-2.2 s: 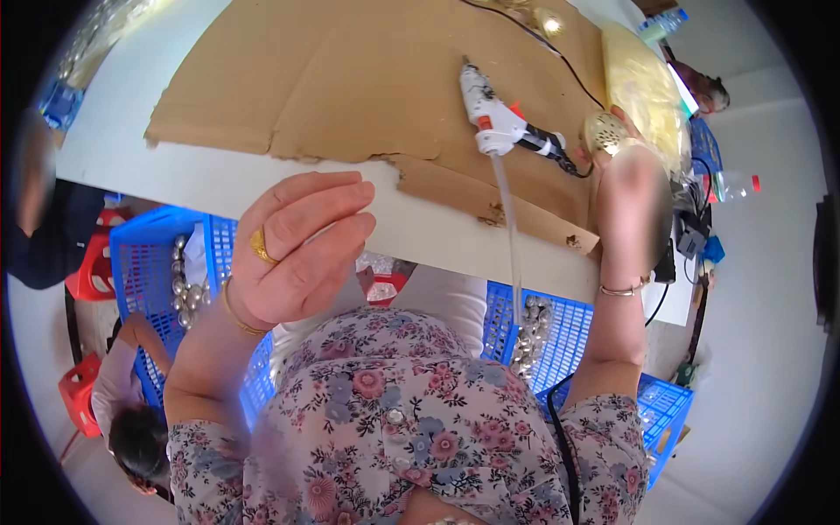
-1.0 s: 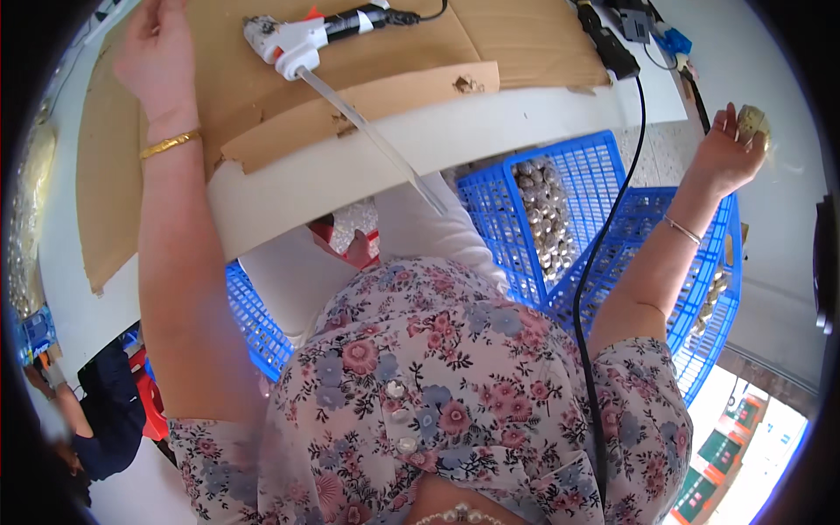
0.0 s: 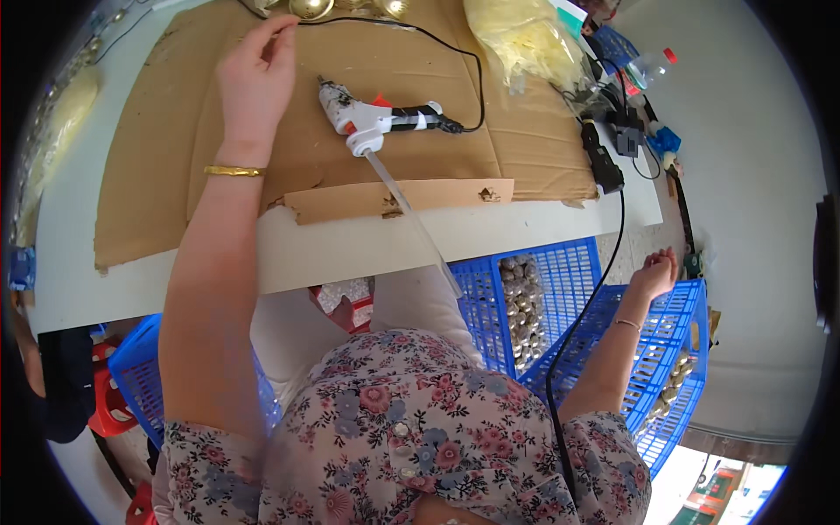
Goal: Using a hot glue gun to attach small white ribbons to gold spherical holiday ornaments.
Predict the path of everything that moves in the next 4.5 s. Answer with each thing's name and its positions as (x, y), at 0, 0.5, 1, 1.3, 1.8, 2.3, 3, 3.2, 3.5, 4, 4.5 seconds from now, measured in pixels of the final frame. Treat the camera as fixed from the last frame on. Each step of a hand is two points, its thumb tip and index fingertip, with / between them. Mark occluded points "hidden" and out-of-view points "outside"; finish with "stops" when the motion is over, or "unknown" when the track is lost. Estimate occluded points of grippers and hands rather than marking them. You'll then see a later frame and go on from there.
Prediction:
gold ball ornament: (391, 5) (391, 5) (406, 5) outside (363, 28) (320, 32) (319, 44) (327, 46) (328, 49) (333, 67) (340, 70)
left hand: (291, 32)/(292, 21) (282, 35)/(291, 18) (301, 32)/(309, 17) (312, 30)/(314, 16) (337, 29)/(347, 6) (348, 51)/(318, 11) (354, 57)/(323, 6) (356, 62)/(337, 8) (352, 64)/(341, 8) (363, 71)/(359, 23) (376, 83)/(367, 32)
right hand: (662, 256)/(668, 247) (578, 26)/(558, 3) (395, 4)/outside outside (402, 12)/outside (384, 7)/outside (357, 41)/(360, 36) (363, 43)/(361, 41) (381, 32)/(379, 31) outside outside

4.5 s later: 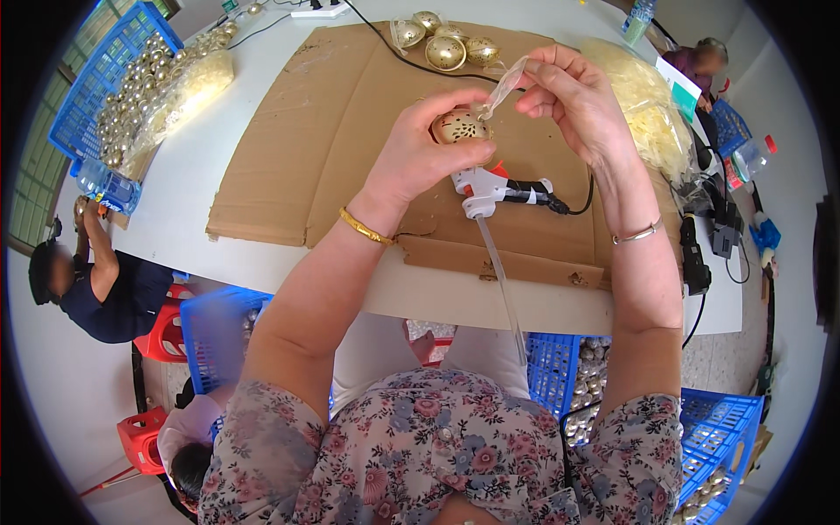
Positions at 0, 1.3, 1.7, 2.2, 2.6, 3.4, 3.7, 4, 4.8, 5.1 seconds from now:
gold ball ornament: (461, 133) (450, 118) (466, 138) (470, 131) (477, 138) (484, 147) (487, 144) (490, 146) (413, 117) (428, 135)
white hot glue gun: (482, 188) (482, 188) (482, 188) (482, 188) (482, 188) (482, 188) (482, 188) (482, 188) (483, 183) (539, 157)
left hand: (490, 152)/(487, 100) (483, 138)/(470, 99) (485, 137)/(483, 110) (491, 134)/(487, 109) (486, 133)/(491, 106) (497, 161)/(500, 112) (502, 169)/(508, 115) (508, 177)/(509, 103) (429, 135)/(412, 94) (439, 159)/(431, 109)
right hand: (533, 64)/(521, 61) (514, 87)/(513, 84) (520, 79)/(522, 68) (551, 85)/(538, 73) (547, 66)/(532, 54) (535, 66)/(522, 53) (516, 81)/(502, 73) (500, 89)/(488, 82) (520, 211)/(499, 168) (561, 205)/(533, 155)

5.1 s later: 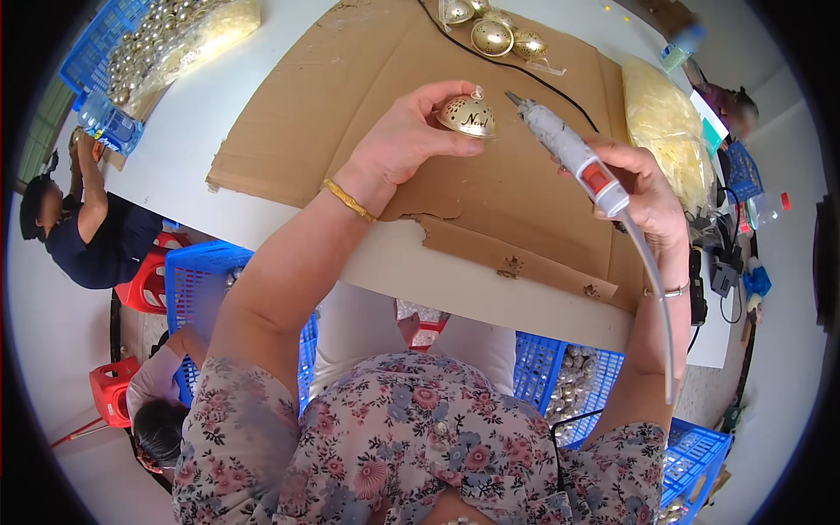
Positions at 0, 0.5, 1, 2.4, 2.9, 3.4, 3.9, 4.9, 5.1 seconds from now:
gold ball ornament: (466, 117) (471, 125) (469, 121) (460, 110) (404, 74) (424, 87) (430, 91) (433, 94) (436, 93)
white hot glue gun: (584, 164) (580, 144) (572, 145) (576, 136) (528, 173) (518, 185) stops
left hand: (475, 144)/(472, 91) (481, 155)/(484, 99) (482, 154)/(483, 97) (474, 142)/(472, 85) (418, 87)/(400, 51) (436, 103)/(421, 64) (443, 108)/(429, 67) (449, 115)/(437, 70) (450, 115)/(438, 70)
right hand: (592, 216)/(571, 160) (598, 193)/(561, 150) (585, 197)/(559, 154) (578, 177)/(569, 157) (549, 202)/(540, 159) (702, 149)/(690, 132) (658, 178)/(653, 169) (673, 170)/(674, 166) (690, 172)/(686, 168)

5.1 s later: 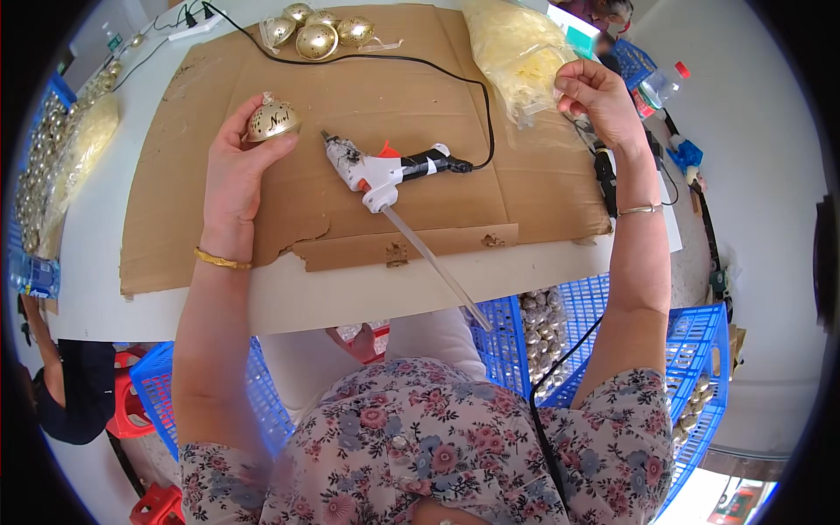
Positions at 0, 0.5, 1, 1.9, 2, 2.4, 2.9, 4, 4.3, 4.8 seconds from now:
gold ball ornament: (273, 122) (279, 121) (288, 119) (305, 124) (305, 125) (303, 126) (303, 129) (293, 118) (282, 112) (281, 112)
small white ribbon bow: (556, 94) (510, 81) (325, 122) (304, 107) (301, 106) (303, 103) (309, 100) (298, 92) (300, 83) (299, 82)
left hand: (291, 137)/(269, 98) (298, 135)/(274, 97) (310, 137)/(290, 95) (327, 149)/(311, 102) (327, 149)/(311, 104) (327, 150)/(315, 112) (326, 153)/(316, 107) (322, 143)/(299, 94) (300, 127)/(287, 83) (298, 130)/(283, 83)
right hand: (560, 81)/(556, 79) (518, 61)/(509, 57) (331, 100)/(315, 95) (298, 92)/(291, 92) (296, 91)/(289, 91) (300, 89)/(288, 91) (328, 89)/(321, 84) (338, 100)/(311, 94) (342, 102)/(313, 93) (343, 102)/(328, 87)

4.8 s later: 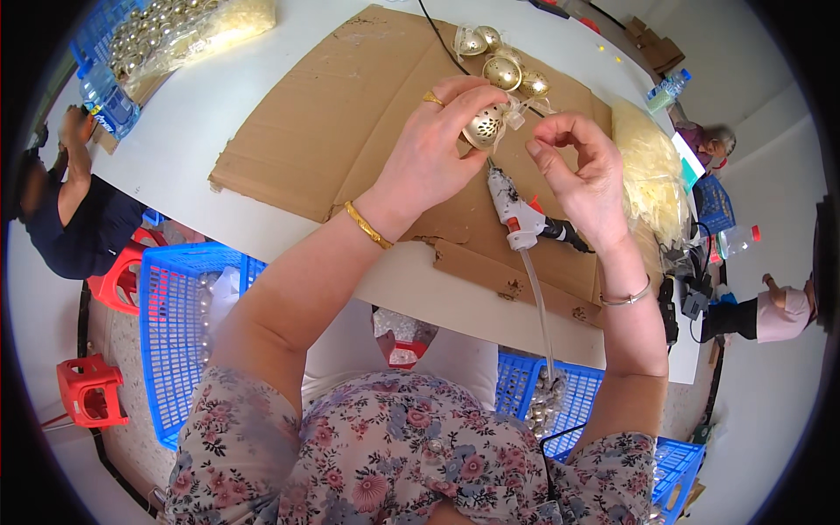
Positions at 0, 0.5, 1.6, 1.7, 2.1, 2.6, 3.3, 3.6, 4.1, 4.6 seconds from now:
gold ball ornament: (482, 125) (475, 131) (472, 130) (471, 129) (480, 125) (541, 115) (776, 388) (708, 485) (687, 475) hidden
small white ribbon bow: (511, 112) (497, 107) (493, 106) (493, 105) (495, 101) (557, 115) (781, 394) (718, 488) (696, 481) hidden
left hand: (482, 146)/(503, 105) (492, 160)/(488, 106) (484, 158)/(484, 107) (483, 158)/(483, 106) (498, 157)/(485, 98) (510, 165)/(519, 105) (406, 88)/(406, 98) (403, 86)/(403, 88) (414, 99)/(411, 88) (415, 84)/(418, 91)
right hand: (535, 150)/(532, 131) (538, 165)/(517, 134) (530, 161)/(509, 131) (530, 161)/(509, 131) (520, 155)/(523, 122) (534, 139)/(559, 101) (773, 376)/(776, 370) (709, 481)/(710, 481) (689, 475)/(692, 472) (675, 430)/(688, 421)

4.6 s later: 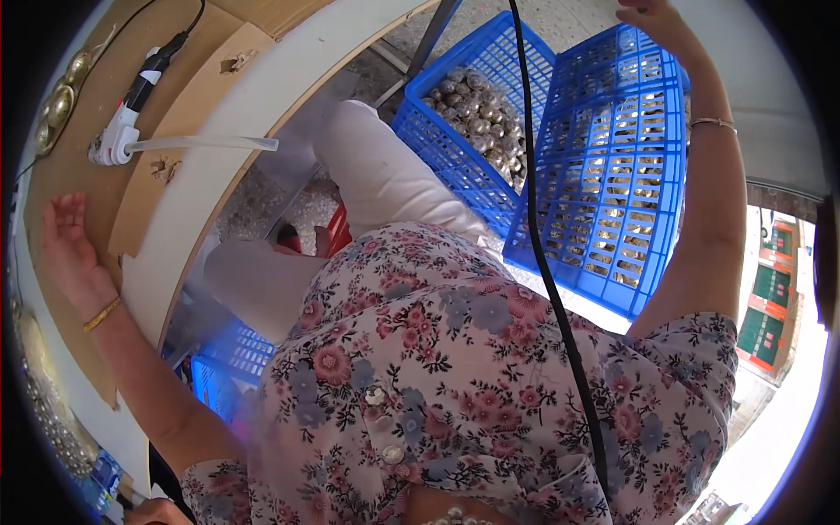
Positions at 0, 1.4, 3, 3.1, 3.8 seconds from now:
gold ball ornament: hidden (85, 57) (57, 110) hidden hidden
left hand: (55, 203)/(63, 195) (79, 178)/(77, 178) unknown

